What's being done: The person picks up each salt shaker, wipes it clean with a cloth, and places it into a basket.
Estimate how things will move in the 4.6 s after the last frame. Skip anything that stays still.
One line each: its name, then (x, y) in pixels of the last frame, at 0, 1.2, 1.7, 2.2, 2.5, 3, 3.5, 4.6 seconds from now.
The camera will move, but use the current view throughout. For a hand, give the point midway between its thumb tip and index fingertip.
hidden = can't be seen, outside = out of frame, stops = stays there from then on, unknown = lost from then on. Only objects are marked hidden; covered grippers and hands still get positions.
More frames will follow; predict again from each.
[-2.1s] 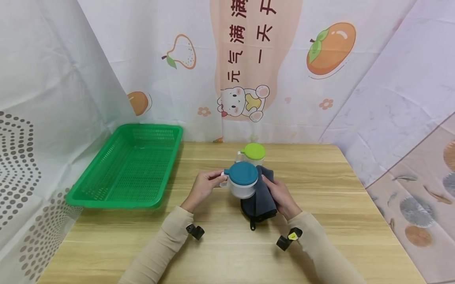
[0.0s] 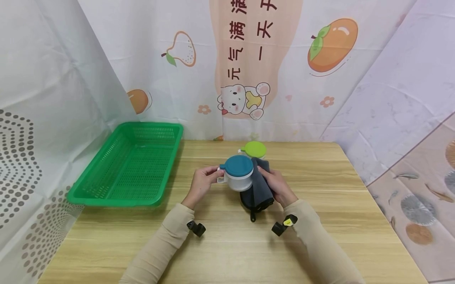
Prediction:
dark gray cloth: (259, 190) (259, 193) (258, 195) (262, 190) (267, 183) (270, 168) (262, 165) (258, 173)
right hand: (256, 171) (256, 180) (257, 181) (258, 176) (260, 169) (264, 158) (256, 159) (249, 173)

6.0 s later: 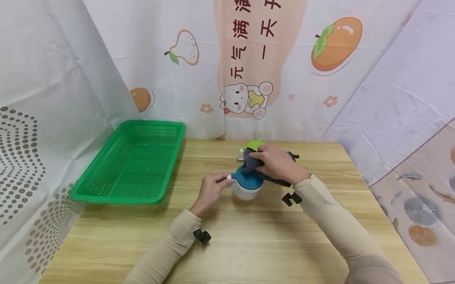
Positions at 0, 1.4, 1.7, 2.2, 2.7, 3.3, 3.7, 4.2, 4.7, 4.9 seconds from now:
dark gray cloth: (262, 166) (254, 179) (253, 178) (253, 176) (259, 173) (266, 175) (256, 173) (255, 177) (265, 175) (265, 175)
right hand: (251, 164) (245, 177) (244, 177) (243, 175) (250, 170) (254, 169) (247, 170) (245, 173) (254, 168) (253, 169)

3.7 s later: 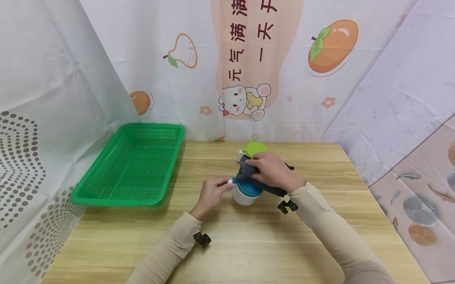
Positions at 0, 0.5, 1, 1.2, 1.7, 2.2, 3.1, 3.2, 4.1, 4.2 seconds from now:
white seasoning jar with blue lid: (247, 189) (244, 188) (244, 185) (243, 184) (238, 180) (241, 190) stops
dark gray cloth: (255, 174) (254, 178) (264, 176) (264, 176) (257, 183) (252, 185) (264, 176) (264, 176) (257, 184) (256, 183)
left hand: (233, 183) (231, 181) (230, 180) (229, 179) (224, 176) (229, 179) stops
right hand: (246, 171) (244, 175) (253, 169) (252, 170) (247, 179) (240, 181) (253, 168) (254, 168) (246, 176) (245, 176)

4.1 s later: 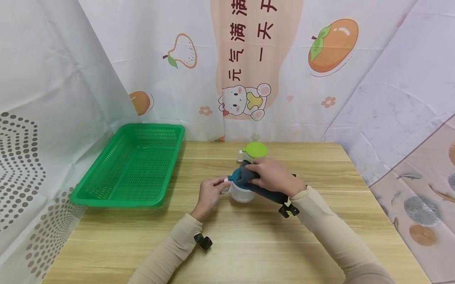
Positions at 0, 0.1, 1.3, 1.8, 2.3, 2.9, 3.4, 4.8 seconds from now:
white seasoning jar with blue lid: (242, 186) (242, 187) (242, 186) (237, 181) (232, 175) (226, 172) (224, 167) (214, 147)
dark gray cloth: (257, 184) (256, 184) (268, 185) (267, 191) (271, 190) (278, 191) (284, 191) (288, 195)
left hand: (228, 181) (229, 182) (228, 183) (220, 179) (215, 174) (210, 171) (207, 167) (196, 146)
right hand: (246, 176) (245, 177) (256, 176) (256, 182) (260, 182) (268, 182) (275, 182) (278, 184)

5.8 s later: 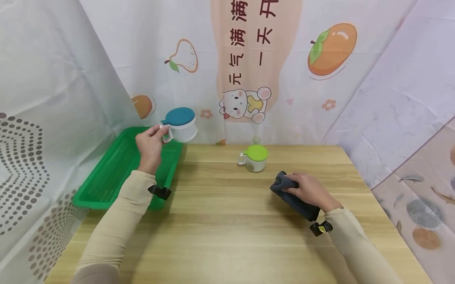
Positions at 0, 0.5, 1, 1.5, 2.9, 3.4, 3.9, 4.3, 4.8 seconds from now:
white seasoning jar with blue lid: (181, 125) (163, 122) (152, 124) (146, 128) (143, 146) (143, 148) stops
left hand: (163, 123) (145, 121) (135, 123) (130, 127) (128, 146) unknown

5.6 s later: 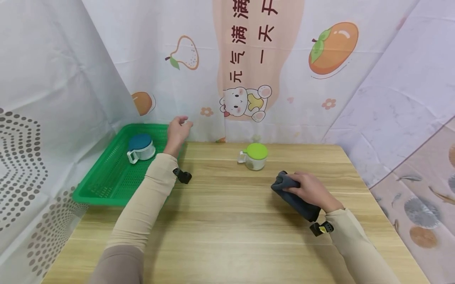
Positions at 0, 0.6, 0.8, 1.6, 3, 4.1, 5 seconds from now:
left hand: (186, 119) (208, 128) (215, 133) (233, 149) (243, 153) (243, 156) (236, 158)

